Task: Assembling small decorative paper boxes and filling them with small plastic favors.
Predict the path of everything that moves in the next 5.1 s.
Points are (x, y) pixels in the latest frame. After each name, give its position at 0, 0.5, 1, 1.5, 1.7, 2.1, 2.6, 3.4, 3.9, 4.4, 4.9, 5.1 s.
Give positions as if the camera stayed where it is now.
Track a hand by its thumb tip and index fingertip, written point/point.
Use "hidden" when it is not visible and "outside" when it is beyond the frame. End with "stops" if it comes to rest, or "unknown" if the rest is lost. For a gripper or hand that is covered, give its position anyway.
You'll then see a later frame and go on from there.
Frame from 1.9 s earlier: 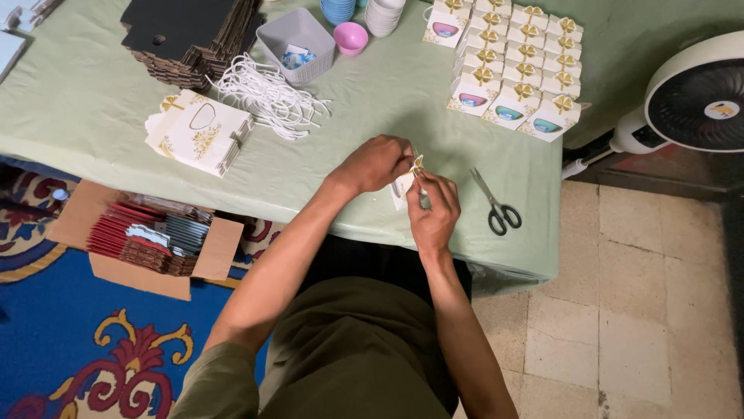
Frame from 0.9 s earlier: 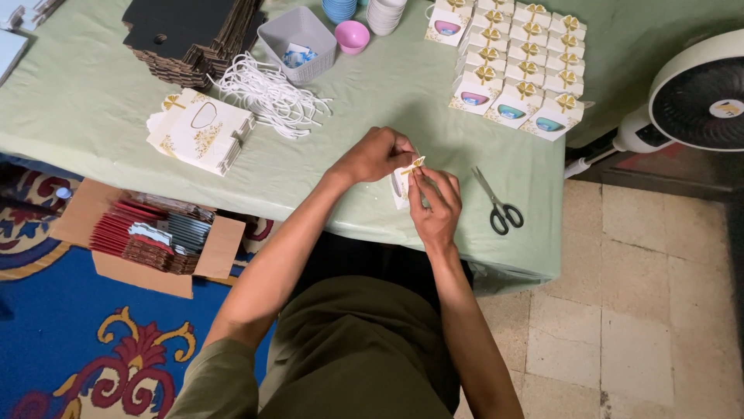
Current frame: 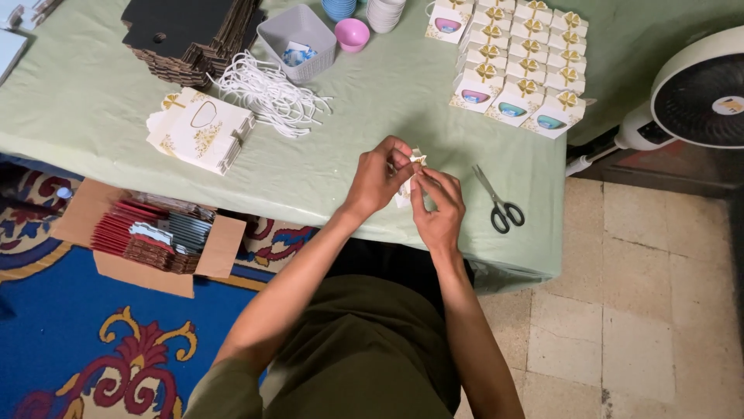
left hand: (415, 170)/(411, 157) (413, 168)/(411, 163) (414, 172)/(407, 175) (409, 172)/(409, 163) (400, 151)/(413, 137) (405, 143)/(415, 153) (420, 154)/(424, 152) (426, 156)/(430, 153) (420, 154)/(412, 141) (409, 176)/(399, 160) (407, 175)/(401, 167) (405, 176)/(401, 170)
right hand: (415, 181)/(416, 174) (427, 175)/(434, 164) (430, 173)/(429, 169) (417, 181)/(426, 169) (426, 179)/(432, 168) (426, 183)/(424, 173) (421, 185)/(423, 176) (415, 186)/(420, 173) (415, 179)/(425, 168) (414, 180)/(426, 161) (417, 173)/(419, 162) (418, 174)/(420, 166)

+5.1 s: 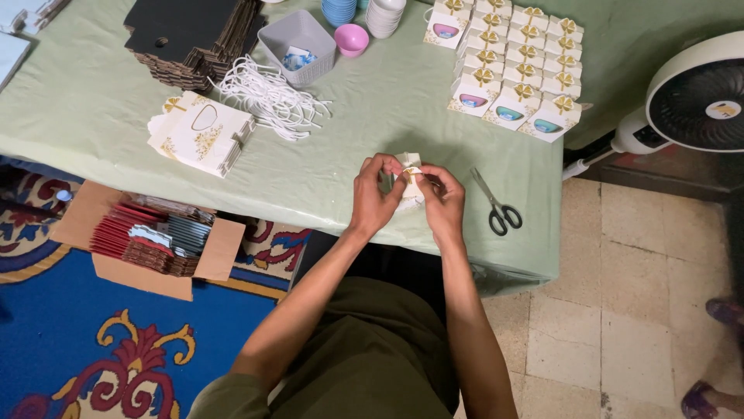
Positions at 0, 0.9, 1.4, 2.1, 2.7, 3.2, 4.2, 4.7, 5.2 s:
left hand: (405, 177)/(400, 171) (402, 168)/(399, 153) (407, 163)/(403, 156) (406, 159)/(404, 153) (406, 160)/(405, 155) (396, 165)/(395, 156) (397, 156)/(394, 153) (397, 154)/(398, 152) (402, 167)/(396, 143)
right hand: (418, 175)/(419, 167) (415, 179)/(426, 164) (411, 179)/(420, 171) (420, 181)/(427, 199) (423, 178)/(427, 204) (432, 154)/(441, 169) (430, 160)/(434, 161) (429, 158)/(432, 156) (425, 168)/(436, 148)

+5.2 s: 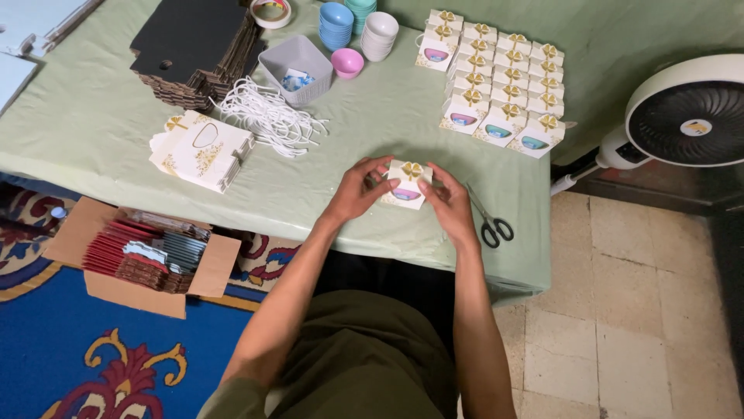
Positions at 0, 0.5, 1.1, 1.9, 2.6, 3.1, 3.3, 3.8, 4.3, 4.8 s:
white and gold favor box with pink bowl inside: (407, 185) (406, 162) (426, 79) (432, 43) (434, 39) (450, 73) stops
white and gold folding paper box, empty: (203, 147) (203, 147) (203, 147) (203, 147) (203, 147) (203, 147) (203, 147) (394, 111) (395, 115) (395, 109)
left hand: (397, 182)/(391, 159) (402, 148)/(395, 146) (412, 85)/(405, 70) (422, 63)/(419, 41) (424, 70)/(414, 43) (446, 114)/(445, 115) (428, 134)/(429, 135) (387, 117)/(383, 124) (381, 124)/(366, 122) (380, 120)/(378, 121)
right hand: (419, 183)/(430, 164) (422, 150)/(425, 143) (435, 96)/(435, 76) (442, 71)/(445, 50) (441, 71)/(452, 46) (463, 104)/(469, 93) (449, 123)/(454, 115) (418, 124)/(429, 115) (402, 131)/(426, 110) (402, 125)/(426, 111)

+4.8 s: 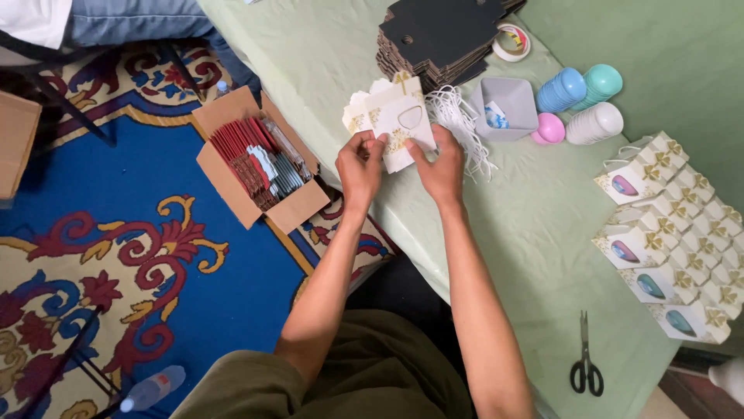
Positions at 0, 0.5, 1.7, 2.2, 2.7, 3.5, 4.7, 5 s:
white and gold folding paper box, empty: (400, 123) (433, 189) (416, 225) (426, 210) (422, 214) (423, 207) (421, 214) (422, 215)
left hand: (383, 138)/(381, 138) (401, 183)/(402, 180) (420, 230)/(409, 191) (428, 245)/(427, 218) (424, 255)/(427, 222) (415, 243)/(418, 232) (418, 234)/(414, 218) (402, 233)/(406, 212)
right hand: (407, 143)/(432, 128) (452, 204)/(452, 208) (416, 242)/(424, 225) (428, 252)/(417, 225) (423, 246)/(418, 242) (425, 244)/(419, 240) (420, 238)/(419, 252) (430, 243)/(435, 226)

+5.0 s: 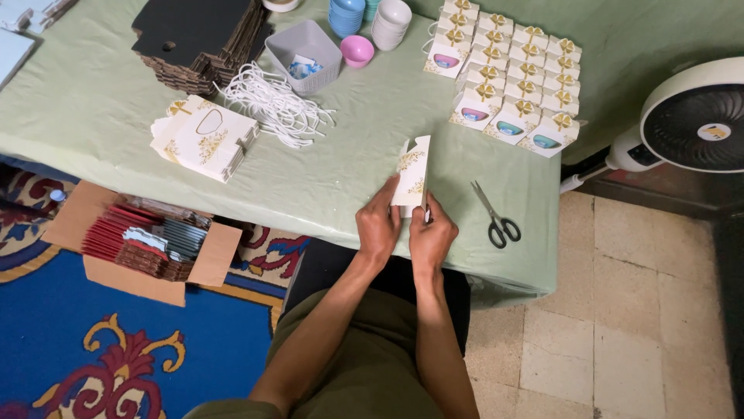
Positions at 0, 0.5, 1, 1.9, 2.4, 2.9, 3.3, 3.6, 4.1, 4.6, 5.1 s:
white and gold folding paper box, empty: (412, 176) (410, 173) (418, 182) (420, 186) (414, 188) stops
left hand: (393, 198)/(397, 176) (400, 200)/(400, 177) (403, 204)/(406, 182) (405, 175)/(411, 168) (394, 174)/(407, 176) (393, 175)/(405, 176) (396, 174)/(407, 180) (414, 188)/(411, 186) (416, 192)/(411, 195) (405, 176)/(410, 194) (388, 178)/(398, 192)
right hand: (421, 208)/(426, 191) (400, 213)/(422, 183) (420, 187)/(414, 178) (399, 193)/(416, 184) (427, 184)/(424, 184) (438, 190)/(436, 188) (442, 193)/(433, 199) (444, 191)/(434, 194) (432, 195)/(428, 196) (439, 189)/(429, 196) (436, 192)/(430, 189)

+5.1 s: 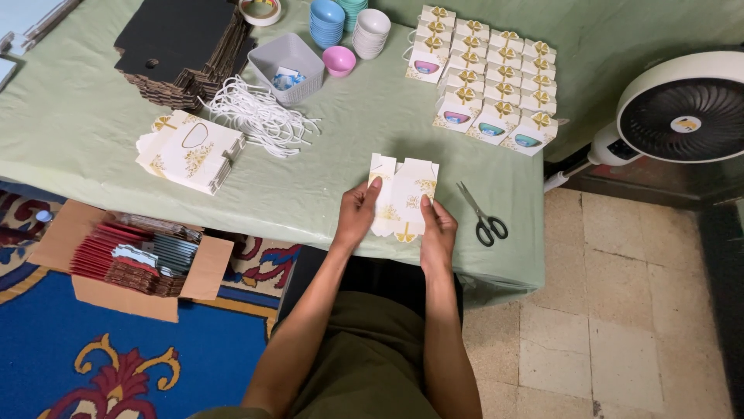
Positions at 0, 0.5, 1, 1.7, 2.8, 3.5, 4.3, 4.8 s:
left hand: (375, 183)/(386, 197) (403, 197)/(380, 154) (401, 197)/(382, 157) (383, 169)/(394, 156) (377, 174)/(378, 165) (367, 176)/(374, 169) (372, 176)/(379, 171) (373, 174)/(379, 169)
right hand: (423, 195)/(416, 192) (418, 200)/(427, 187) (427, 198)/(439, 185) (441, 183)/(438, 184) (442, 191)/(448, 180) (437, 195)/(444, 189) (430, 177)/(443, 190) (440, 186)/(439, 196)

